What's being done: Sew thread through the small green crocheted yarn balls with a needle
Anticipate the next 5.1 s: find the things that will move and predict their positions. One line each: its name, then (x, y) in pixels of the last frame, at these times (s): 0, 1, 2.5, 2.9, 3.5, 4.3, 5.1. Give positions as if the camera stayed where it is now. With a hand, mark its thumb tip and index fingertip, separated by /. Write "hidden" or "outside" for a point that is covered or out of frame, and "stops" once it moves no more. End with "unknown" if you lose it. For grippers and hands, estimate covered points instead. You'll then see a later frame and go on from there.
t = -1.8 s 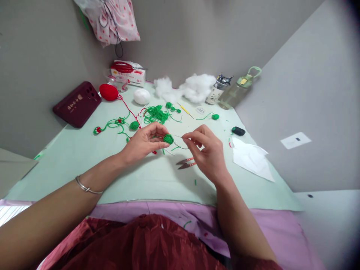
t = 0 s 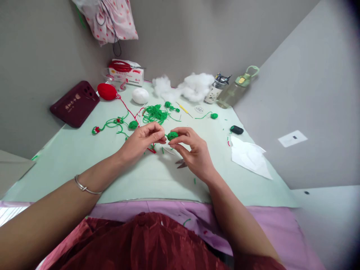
small green crocheted ball: (173, 137) (164, 141) stops
right hand: (173, 144)/(169, 146) (175, 142)/(172, 143) (170, 141)/(170, 143) (182, 138)/(174, 137) (181, 138)/(174, 139) (181, 138)/(173, 140) (179, 140)/(176, 142)

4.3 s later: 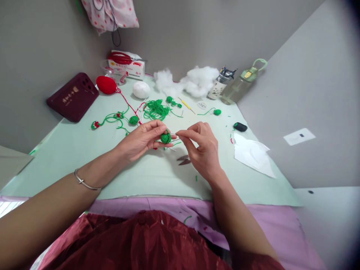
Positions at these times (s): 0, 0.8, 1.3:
right hand: (183, 134)/(176, 136) (181, 136)/(178, 138) (174, 136)/(172, 138)

